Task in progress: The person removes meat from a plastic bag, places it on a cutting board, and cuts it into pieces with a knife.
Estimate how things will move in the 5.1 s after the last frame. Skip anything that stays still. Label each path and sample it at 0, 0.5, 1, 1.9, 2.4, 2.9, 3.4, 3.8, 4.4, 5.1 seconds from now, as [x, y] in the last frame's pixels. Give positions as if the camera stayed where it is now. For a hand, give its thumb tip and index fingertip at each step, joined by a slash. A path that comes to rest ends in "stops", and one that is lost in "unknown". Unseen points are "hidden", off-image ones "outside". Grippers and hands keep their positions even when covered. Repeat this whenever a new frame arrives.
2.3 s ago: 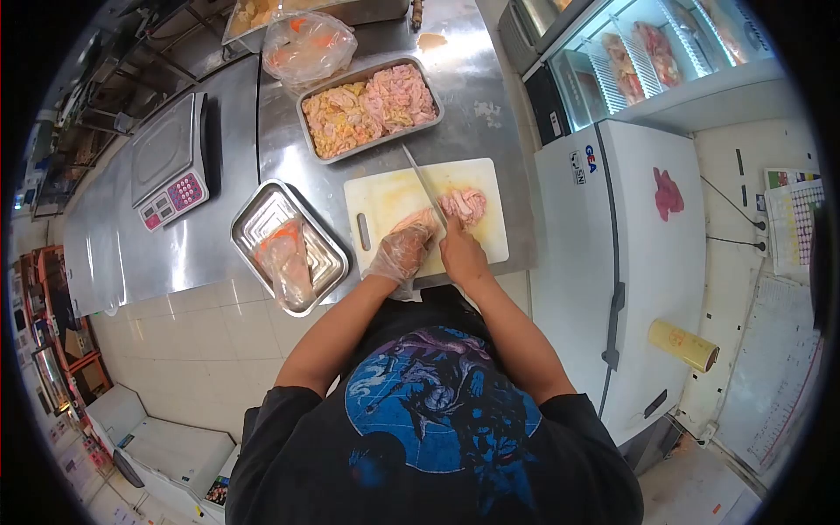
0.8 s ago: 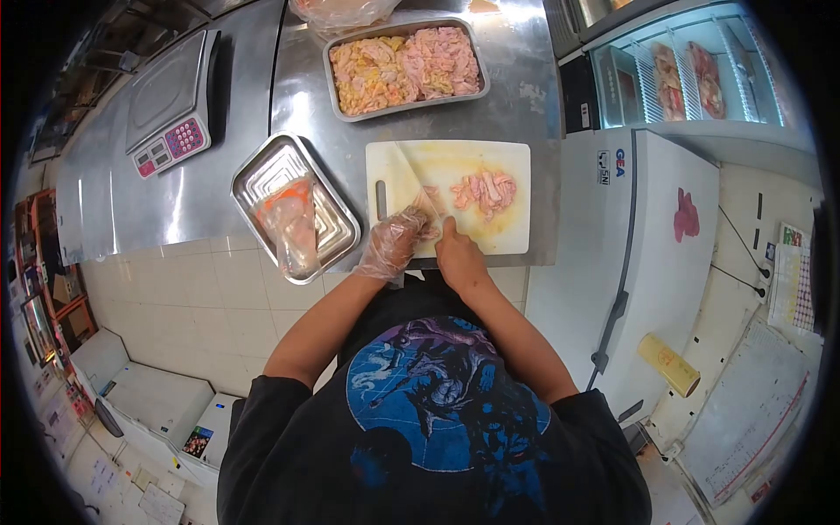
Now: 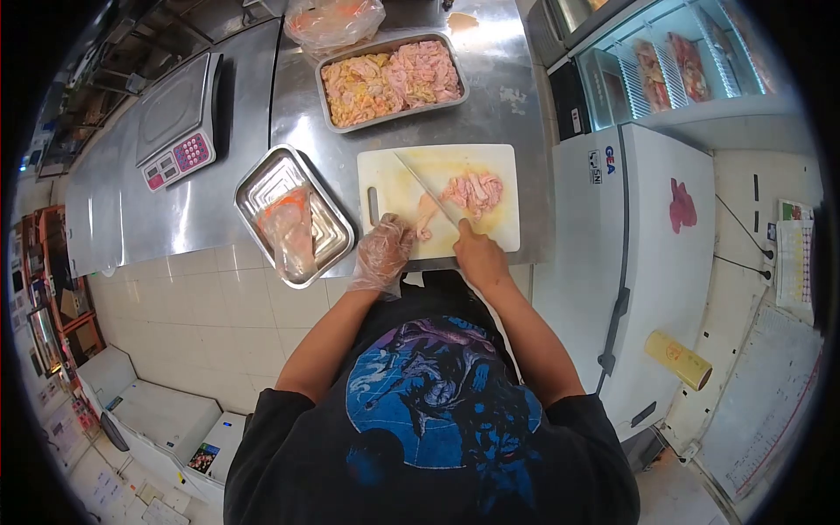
kitchen knife: [434, 196] [446, 196] [429, 189] [435, 201] [427, 184] [448, 200] [450, 218] [457, 212] [467, 208] [455, 210]
pale pink piece of raw meat: [424, 218] [434, 221] [433, 222] [437, 222] [437, 223] [400, 195] [434, 214] [440, 217] [445, 220] [445, 223]
left hand: [411, 233]/[404, 228] [435, 225]/[432, 220] [433, 228]/[432, 225] [434, 227]/[434, 220] [437, 226]/[436, 222] [409, 202]/[408, 184] [425, 213]/[418, 199] [434, 225]/[439, 213] [436, 249]/[444, 238] [443, 243]/[443, 238]
right hand: [460, 244]/[463, 232] [463, 250]/[471, 241] [448, 237]/[456, 227] [457, 253]/[465, 246] [450, 235]/[458, 226] [465, 252]/[471, 244] [465, 268]/[474, 261] [469, 265]/[478, 256] [476, 264]/[484, 255] [466, 270]/[472, 261]

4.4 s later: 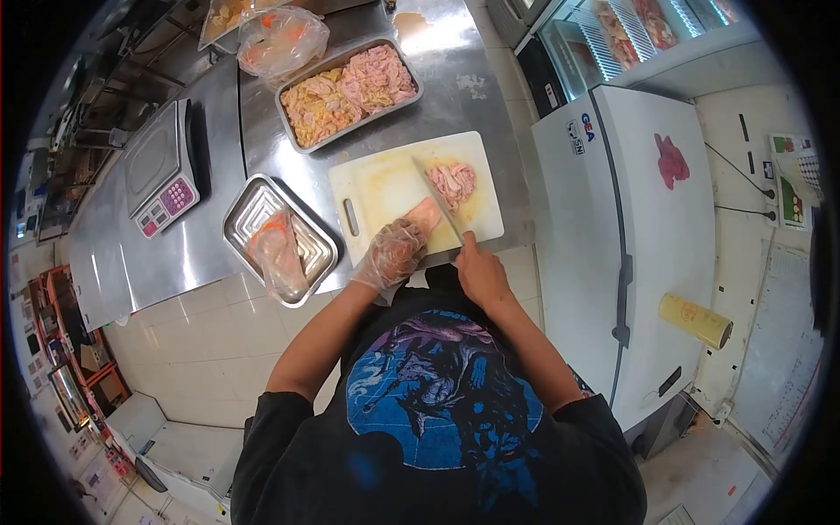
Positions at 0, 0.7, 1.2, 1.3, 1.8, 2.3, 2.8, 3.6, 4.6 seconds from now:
kitchen knife: [441, 202] [430, 206] [417, 185] [412, 175] [408, 204] [400, 212] [403, 192] [394, 219] [418, 197]
pale pink piece of raw meat: [421, 218] [421, 221] [418, 215] [417, 213] [411, 220] [400, 229] [398, 227] [415, 224] hidden
left hand: [418, 248]/[424, 235] [422, 241]/[421, 235] [418, 246]/[425, 231] [417, 245]/[421, 230] [405, 246]/[407, 236] [398, 248]/[397, 239] [394, 248]/[398, 239] [375, 247]/[373, 240] [295, 265]/[289, 242]
right hand: [459, 256]/[466, 245] [451, 263]/[457, 254] [437, 237]/[444, 227] [434, 228]/[441, 217] [427, 256]/[436, 247] [426, 265]/[432, 255] [419, 240]/[425, 226] [428, 263]/[433, 252] [445, 242]/[450, 233]

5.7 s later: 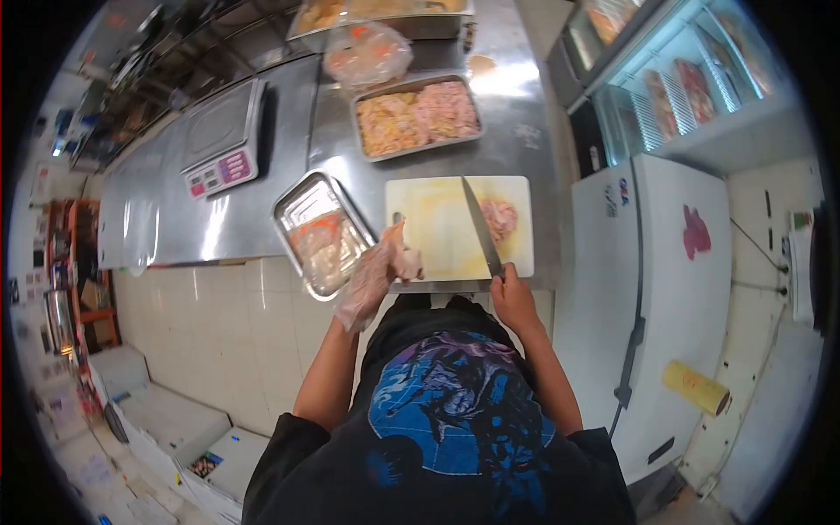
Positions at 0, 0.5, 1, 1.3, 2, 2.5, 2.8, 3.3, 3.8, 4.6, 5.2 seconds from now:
kitchen knife: [482, 230] [486, 231] [487, 231] [484, 228] [493, 231] [476, 236] [483, 223] [474, 231] [466, 232] [487, 242] [464, 213]
long orange-pink piece of raw meat: [402, 252] [442, 243] [449, 237] [441, 239] [458, 244] [451, 245] [450, 233] [446, 238] [447, 245] [461, 242] [455, 240]
left hand: [385, 236]/[410, 254] [439, 260]/[446, 240] [430, 252]/[421, 250] [411, 266]/[400, 262] [463, 230]/[456, 249] [453, 246]/[440, 258] [431, 241]/[421, 239] [432, 247]/[428, 243] [449, 279]/[455, 265] [445, 256]/[445, 227] [452, 262]/[462, 251]
right hand: [497, 278]/[503, 272] [500, 285]/[508, 277] [505, 280]/[509, 273] [501, 278]/[506, 271] [501, 286]/[508, 280] [494, 281]/[498, 274] [499, 271]/[502, 263] [490, 280]/[496, 273] [482, 284]/[490, 276] [492, 293]/[502, 287] [470, 261]/[479, 250]

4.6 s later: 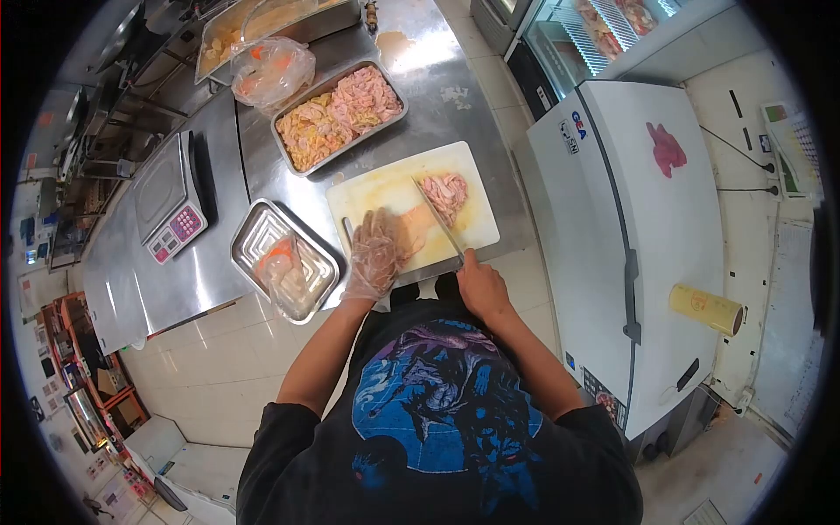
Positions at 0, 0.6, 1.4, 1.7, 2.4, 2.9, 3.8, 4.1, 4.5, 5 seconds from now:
kitchen knife: [441, 220] [409, 197] [437, 205] [444, 207] [432, 207] [432, 233] [408, 221] [396, 228] [383, 197] [421, 209]
long orange-pink piece of raw meat: [413, 228] [410, 229] [408, 237] [407, 235] [393, 221] [394, 226] [394, 226] [393, 227] [382, 231] [408, 220]
left hand: [401, 247]/[393, 218] [411, 251]/[417, 237] [392, 231]/[387, 225] [401, 208]/[401, 216] [367, 223]/[360, 230] [375, 242]/[375, 233] [402, 258]/[398, 251] [400, 259]/[398, 251] [394, 265]/[391, 257] [376, 238]/[368, 228]
right hand: [460, 271]/[469, 261] [428, 245]/[435, 231] [454, 255]/[462, 250] [459, 257]/[467, 253] [457, 257]/[463, 248] [460, 283]/[468, 274] [435, 270]/[442, 259] [425, 275]/[431, 264] [412, 240]/[417, 226] [451, 256]/[459, 247]

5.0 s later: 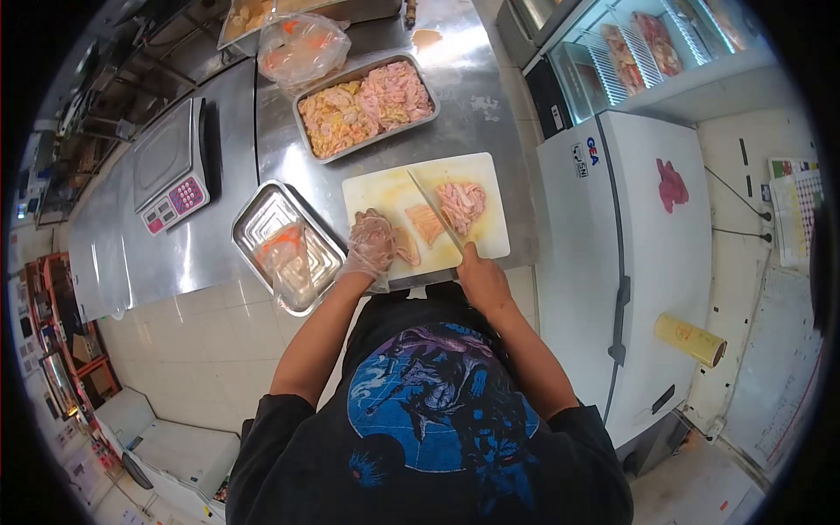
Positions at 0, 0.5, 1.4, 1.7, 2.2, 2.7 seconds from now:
kitchen knife: [440, 214] [470, 225] [439, 225] [453, 225] [448, 219] [434, 192]
left hand: [389, 237]/[381, 226] [421, 218]/[419, 204] [412, 213]/[405, 210] [398, 212]/[397, 208] [423, 232]/[422, 225] [418, 248]/[419, 232]
right hand: [464, 264]/[472, 256] [481, 276]/[489, 272] [459, 277]/[467, 271] [467, 276]/[475, 271] [450, 279]/[464, 270] [438, 245]/[450, 235]

